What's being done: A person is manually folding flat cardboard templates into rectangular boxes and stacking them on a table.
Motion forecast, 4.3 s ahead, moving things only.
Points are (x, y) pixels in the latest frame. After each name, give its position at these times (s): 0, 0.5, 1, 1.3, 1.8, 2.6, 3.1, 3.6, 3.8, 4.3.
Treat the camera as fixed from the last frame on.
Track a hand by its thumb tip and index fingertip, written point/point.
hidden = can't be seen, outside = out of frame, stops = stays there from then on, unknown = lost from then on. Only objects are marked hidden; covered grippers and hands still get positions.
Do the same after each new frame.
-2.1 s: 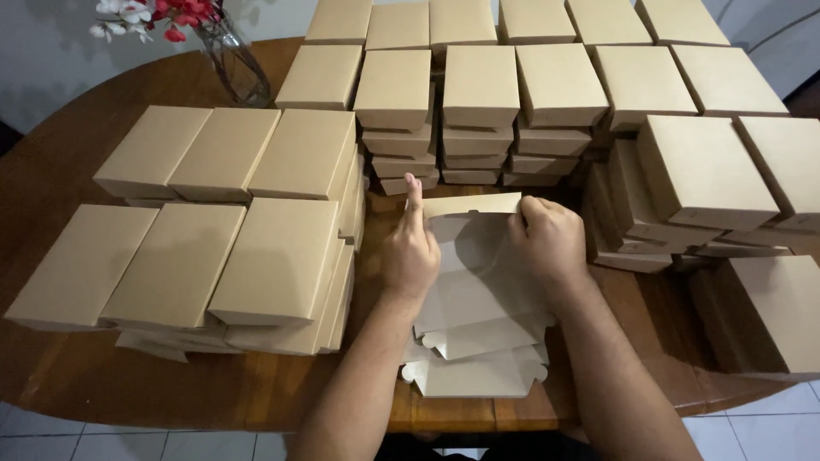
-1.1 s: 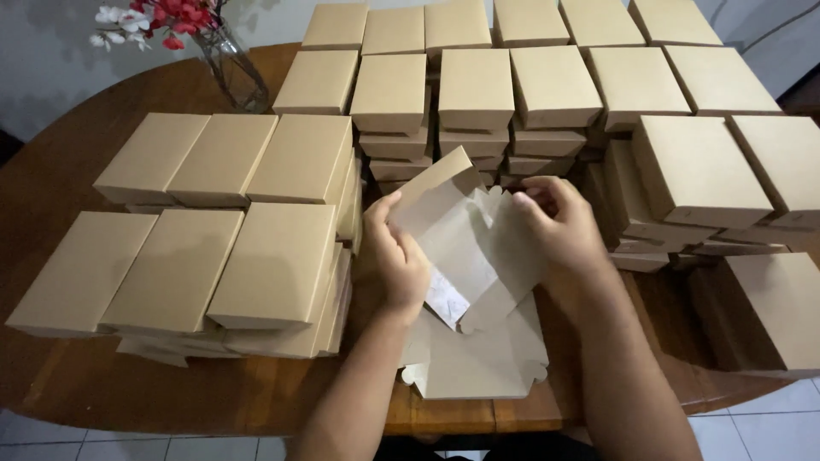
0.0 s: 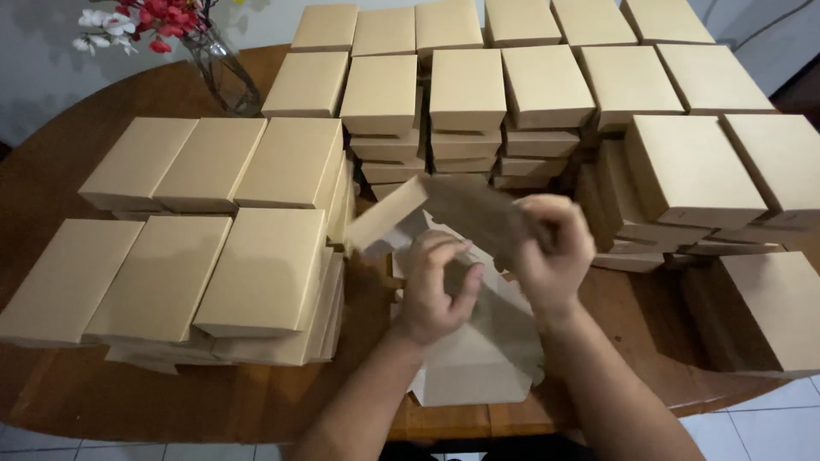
brown cardboard box template: (455, 220) (426, 233) (423, 206) (426, 219) (427, 218) (428, 215) (437, 217) (437, 217) (436, 217) (451, 217)
left hand: (481, 268)/(470, 243) (430, 259)/(433, 226) (445, 246)/(439, 235) (447, 232)/(449, 236) (452, 235)/(453, 241) (445, 230)/(437, 232) (463, 241)/(462, 253) (458, 233)/(464, 246) (455, 225)/(458, 237) (458, 247)/(459, 255)
right hand: (522, 212)/(523, 207) (464, 269)/(450, 261) (484, 267)/(466, 251) (466, 243)/(472, 244) (466, 229)/(474, 232) (478, 221)/(486, 178) (481, 234)/(485, 177) (475, 238)/(479, 180) (466, 246)/(478, 178) (480, 239)/(493, 167)

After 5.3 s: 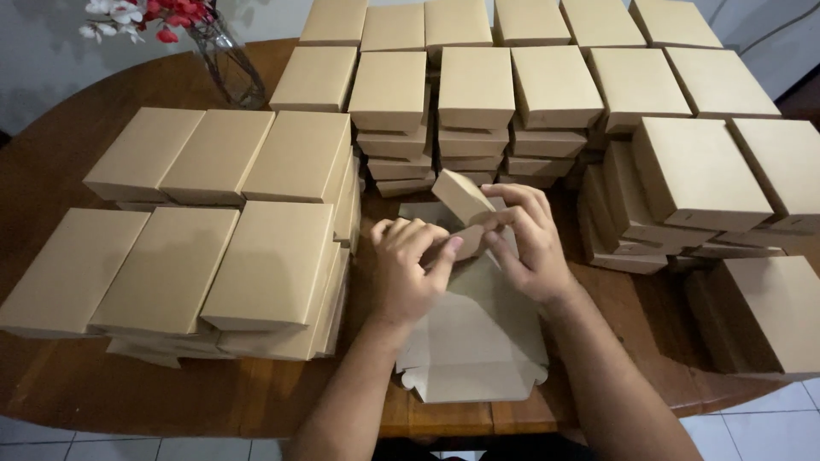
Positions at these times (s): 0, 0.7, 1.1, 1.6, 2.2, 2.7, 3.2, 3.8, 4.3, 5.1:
brown cardboard box template: (461, 215) (453, 212) (446, 216) (447, 219) (445, 224) (440, 222) (435, 222) (435, 207) (462, 193) (468, 201)
left hand: (459, 243)/(450, 246) (453, 236)/(451, 230) (443, 230)/(449, 235) (442, 229)/(449, 238) (449, 224)/(448, 219) (460, 232)/(458, 229) (459, 236)/(463, 243) (435, 228)/(442, 245) (408, 232)/(401, 188) (415, 231)/(388, 189)
right hand: (486, 233)/(485, 227) (465, 245)/(468, 222) (467, 237)/(458, 235) (475, 241)/(461, 237) (469, 232)/(472, 219) (484, 228)/(469, 217) (476, 232)/(463, 219) (517, 197)/(510, 186) (503, 229)/(524, 189) (518, 218)/(533, 175)

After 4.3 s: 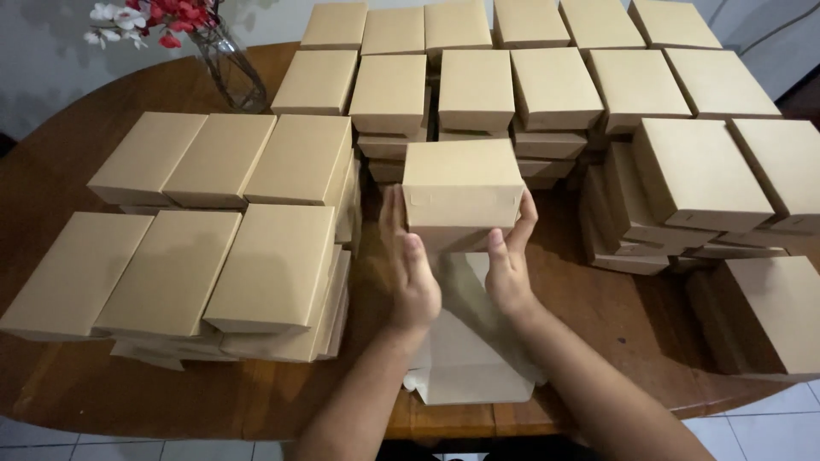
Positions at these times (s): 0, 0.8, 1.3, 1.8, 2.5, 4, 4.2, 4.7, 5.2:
brown cardboard box template: (463, 195) (468, 202) (449, 199) (473, 218) (445, 235) (448, 249) stops
left hand: (408, 234)/(401, 190) (416, 233)/(388, 191) (428, 207)/(420, 188) (411, 223)/(367, 195) (447, 247)/(452, 212) (448, 241)/(453, 256) (448, 240)/(453, 256) (455, 239)/(455, 256) (450, 239)/(456, 249)
right hand: (503, 231)/(524, 190) (518, 220)/(533, 177) (486, 254)/(536, 166) (480, 261)/(504, 231) (487, 242)/(495, 230) (472, 250)/(463, 250) (476, 253)/(460, 254) (469, 263)/(464, 247) (466, 261)/(454, 246)

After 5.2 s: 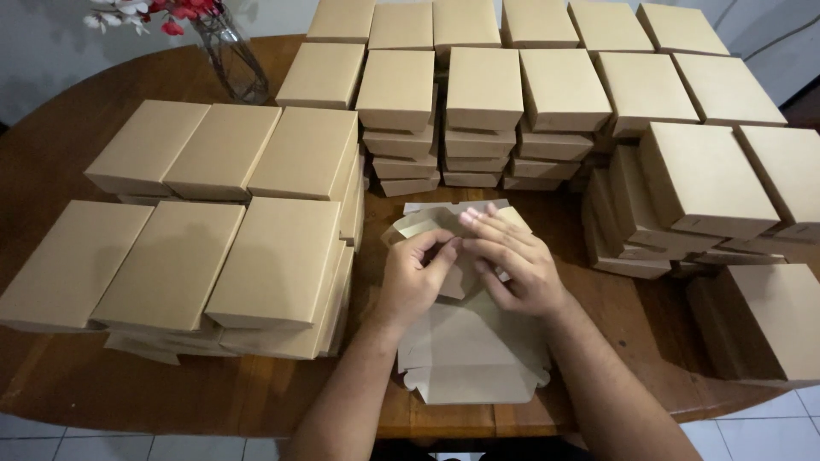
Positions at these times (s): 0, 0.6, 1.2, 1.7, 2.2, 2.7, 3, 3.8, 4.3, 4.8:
brown cardboard box template: (456, 248) (456, 243) (454, 235) (457, 232) (458, 232) (462, 235) (473, 227) (445, 226) (439, 211) (443, 204)
left hand: (456, 237)/(463, 247) (463, 231)/(465, 235) (471, 239)/(475, 248) (474, 240)/(476, 249) (468, 235)/(474, 250) (479, 238)/(483, 241) (486, 251)/(476, 230) (468, 252)/(452, 235) (453, 236)/(452, 226) (456, 233)/(453, 213)
right hand: (473, 260)/(462, 244) (469, 247)/(464, 222) (472, 245)/(462, 225) (476, 246)/(460, 224) (473, 248)/(459, 224) (487, 244)/(467, 225) (513, 236)/(511, 212) (487, 242)/(485, 237) (477, 259)/(477, 224) (484, 233)/(486, 227)

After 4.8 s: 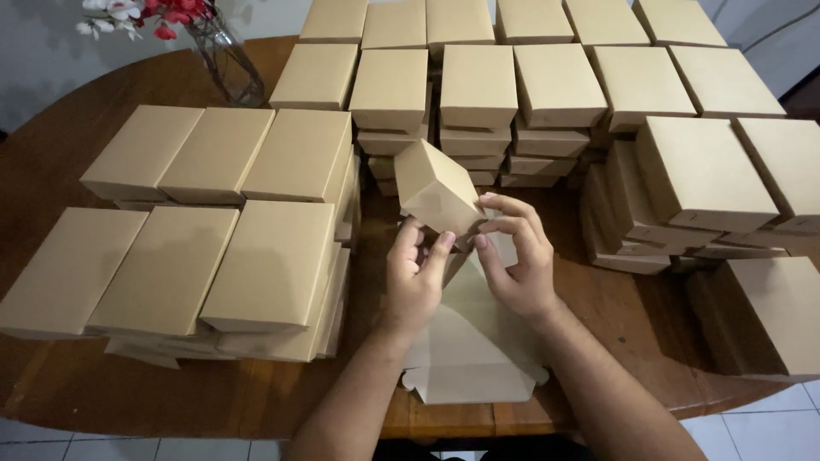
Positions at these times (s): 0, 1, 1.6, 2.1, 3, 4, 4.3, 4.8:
brown cardboard box template: (438, 205) (443, 207) (457, 212) (460, 214) (444, 212) (463, 212) (464, 211) (468, 217)
left hand: (451, 233)/(449, 213) (461, 236)/(454, 234) (462, 238)/(461, 245) (466, 232)/(462, 245) (417, 224)/(408, 208) (378, 261)/(390, 186) (388, 256)/(400, 173) (387, 260)/(409, 177)
right hand: (479, 233)/(481, 227) (472, 231)/(478, 228) (508, 244)/(500, 166) (488, 253)/(498, 174) (470, 241)/(498, 176) (525, 237)/(528, 167) (559, 245)/(515, 167) (557, 216)/(523, 173)

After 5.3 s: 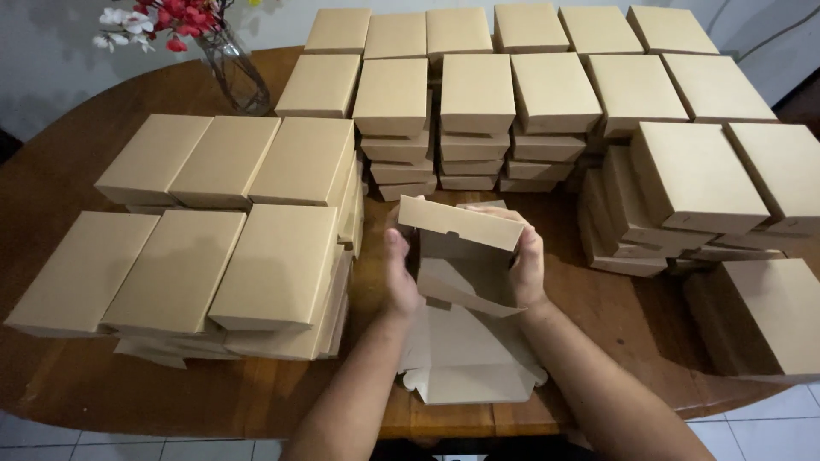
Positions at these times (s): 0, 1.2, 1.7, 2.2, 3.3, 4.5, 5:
brown cardboard box template: (461, 250) (457, 232) (478, 219) (479, 225) (460, 237) (473, 257) (472, 260)
left hand: (390, 232)/(409, 206) (406, 219)/(434, 205) (480, 274)/(414, 188) (482, 273)/(423, 185) (449, 282)/(457, 215) (468, 254)/(481, 238) (466, 263)/(472, 228)
right hand: (525, 219)/(477, 216) (495, 295)/(500, 175) (525, 249)/(536, 162) (512, 269)/(523, 171) (487, 309)/(490, 187) (482, 252)/(480, 213) (480, 252)/(478, 212)

